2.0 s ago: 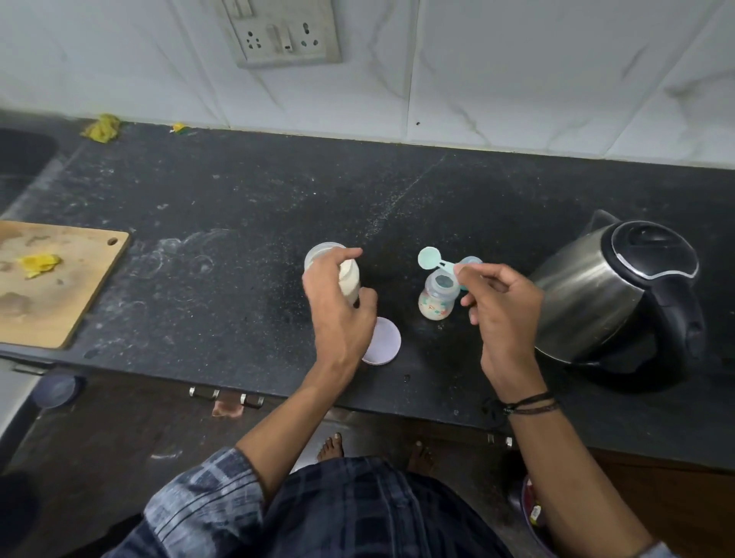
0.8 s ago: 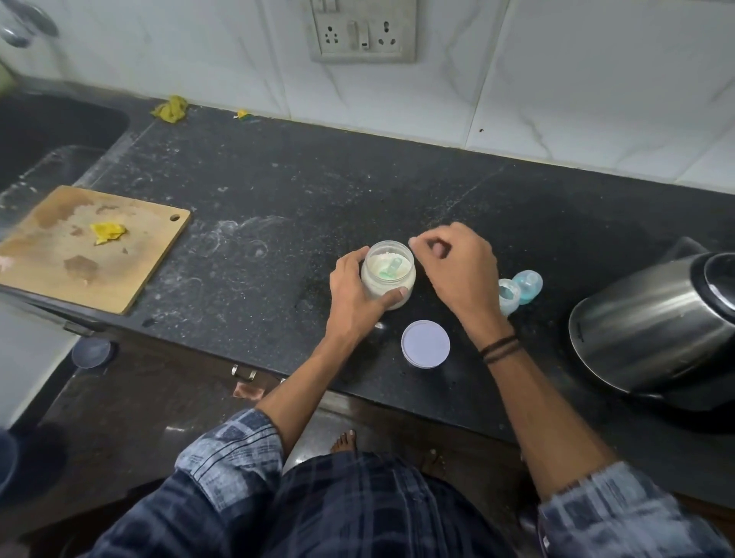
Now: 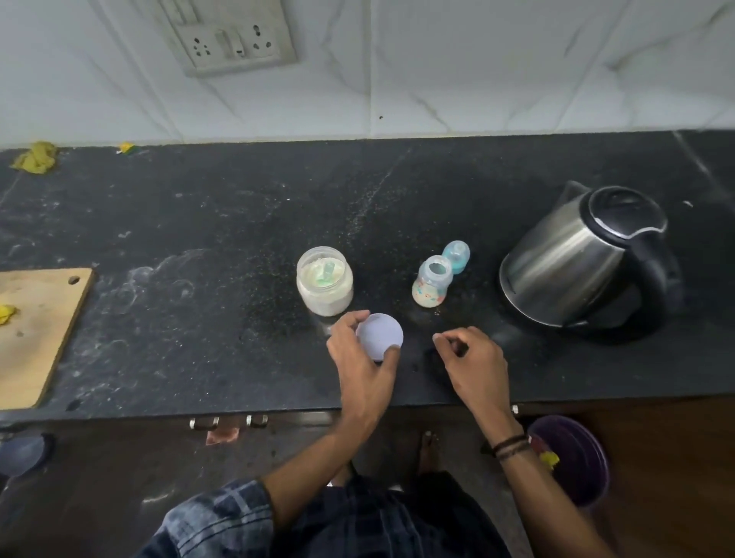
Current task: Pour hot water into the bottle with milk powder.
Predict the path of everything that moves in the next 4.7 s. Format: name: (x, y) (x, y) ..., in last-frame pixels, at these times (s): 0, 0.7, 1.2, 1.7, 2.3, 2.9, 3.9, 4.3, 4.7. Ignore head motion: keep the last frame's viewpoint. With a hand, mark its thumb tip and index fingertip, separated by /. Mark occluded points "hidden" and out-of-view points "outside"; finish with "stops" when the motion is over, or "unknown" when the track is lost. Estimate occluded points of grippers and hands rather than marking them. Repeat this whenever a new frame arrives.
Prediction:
clear patterned baby bottle: (432, 283) (432, 283) (439, 282) (427, 278) (447, 264) (446, 257) (431, 257) (425, 259) (424, 260)
steel electric kettle with black handle: (583, 260) (583, 260) (580, 259) (576, 258) (567, 270) (556, 264) (541, 259) (535, 259) (533, 258)
left hand: (394, 350)/(369, 315) (495, 314)/(454, 283) (479, 298)/(433, 268) (465, 289)/(413, 257) (474, 280)/(448, 248) (472, 279)/(437, 230) (449, 280)/(421, 231) (444, 282)/(416, 233) (441, 282)/(413, 234)
right hand: (437, 336)/(439, 346) (661, 284)/(674, 271) (684, 264)/(655, 276) (668, 250)/(641, 311) (669, 236)/(660, 290) (632, 205)/(643, 251) (580, 190)/(616, 227) (565, 190)/(608, 221) (559, 189)/(606, 220)

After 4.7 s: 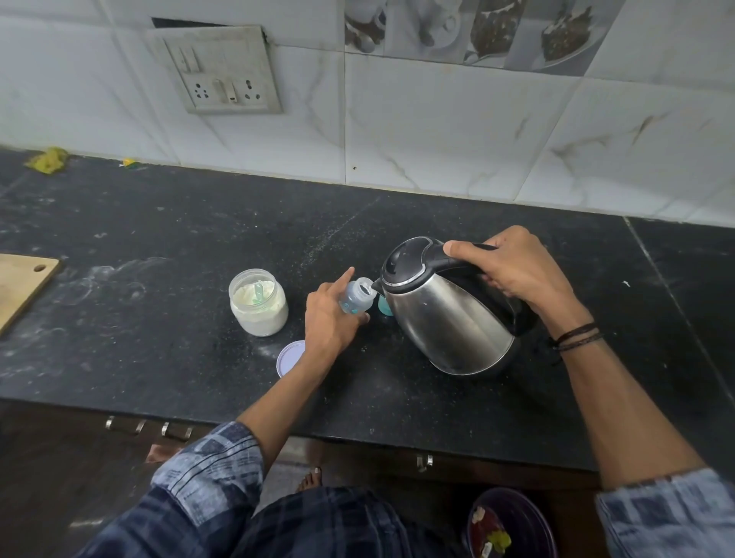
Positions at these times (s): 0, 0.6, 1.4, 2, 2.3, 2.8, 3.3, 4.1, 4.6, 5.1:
right hand: (443, 243)/(488, 277) (432, 241)/(477, 275) (433, 240)/(475, 272) (430, 238)/(473, 271) stops

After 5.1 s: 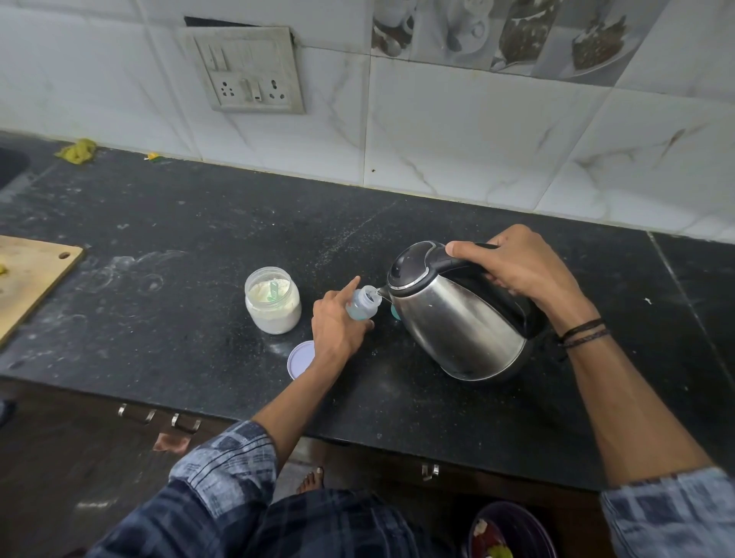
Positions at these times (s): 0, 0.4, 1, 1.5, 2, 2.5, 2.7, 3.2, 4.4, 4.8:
clear patterned baby bottle: (364, 304) (365, 304) (362, 305) (365, 305) (363, 302) (364, 303) (365, 303) (366, 303) (385, 304) (390, 314)
steel electric kettle with black handle: (455, 311) (455, 312) (454, 312) (453, 312) (452, 311) (453, 312) (453, 311) (453, 310) (478, 316) (506, 322)
left hand: (371, 326)/(354, 279) (372, 328)/(357, 282) (369, 327)/(355, 281) (371, 327)/(357, 281) (370, 325)/(356, 279) (370, 326)/(359, 280) (371, 325)/(360, 281) (374, 326)/(361, 281) (403, 324)/(394, 283) (407, 327)/(395, 294)
right hand: (446, 244)/(493, 278) (446, 244)/(491, 277) (440, 244)/(488, 277) (440, 246)/(488, 277) (438, 244)/(484, 279) (439, 243)/(484, 278) (441, 243)/(481, 278) (440, 243)/(485, 277) (507, 255)/(527, 298) (579, 287)/(572, 332)

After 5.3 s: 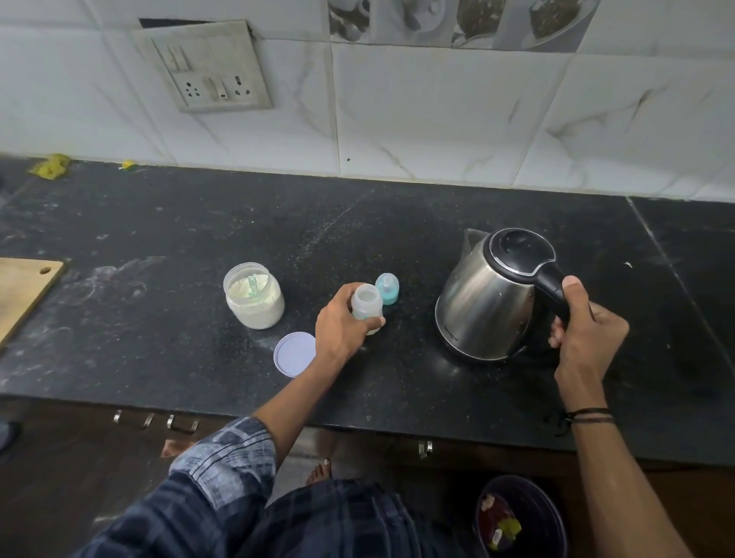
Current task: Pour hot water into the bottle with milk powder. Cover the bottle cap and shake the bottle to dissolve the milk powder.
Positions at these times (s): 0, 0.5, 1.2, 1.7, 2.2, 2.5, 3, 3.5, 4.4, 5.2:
teal bottle cap with clear cover: (387, 288) (387, 288) (387, 288) (387, 288) (388, 283) (386, 266) (370, 283) (363, 285) stops
steel electric kettle with black handle: (496, 295) (498, 297) (511, 301) stops
right hand: (566, 278)/(555, 325) (570, 287)/(564, 341) (580, 320)/(571, 334) (403, 307)/(402, 288) (394, 297)/(385, 278) (387, 273)/(392, 249) (372, 295)/(371, 266) (359, 298)/(366, 267) (360, 309)/(374, 266) (356, 310)/(376, 262)

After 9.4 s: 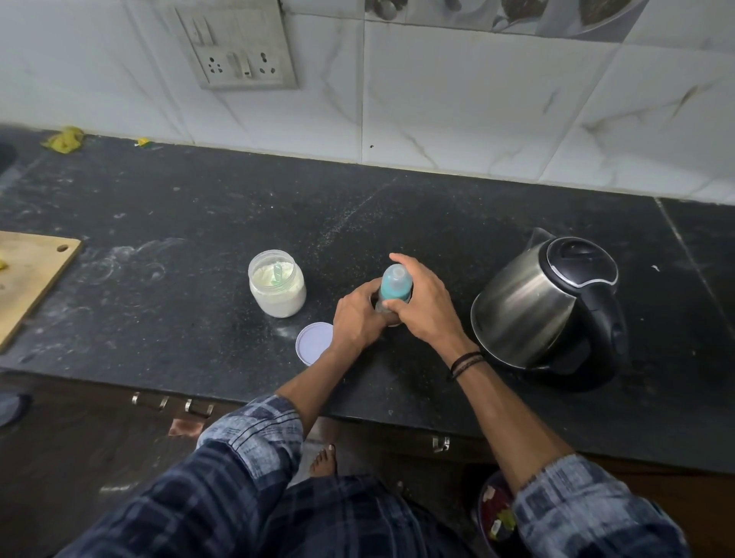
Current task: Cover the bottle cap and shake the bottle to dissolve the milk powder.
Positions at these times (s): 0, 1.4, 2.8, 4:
clear patterned baby bottle: (390, 308) (388, 305) (461, 233) (423, 253)
teal bottle cap with clear cover: (396, 282) (394, 282) (530, 215) (481, 219)
left hand: (400, 315)/(391, 284) (394, 306)/(392, 288) (355, 337)/(347, 328) (352, 335)/(344, 327)
right hand: (387, 308)/(394, 256) (380, 303)/(401, 259) (457, 228)/(535, 196) (437, 230)/(502, 202)

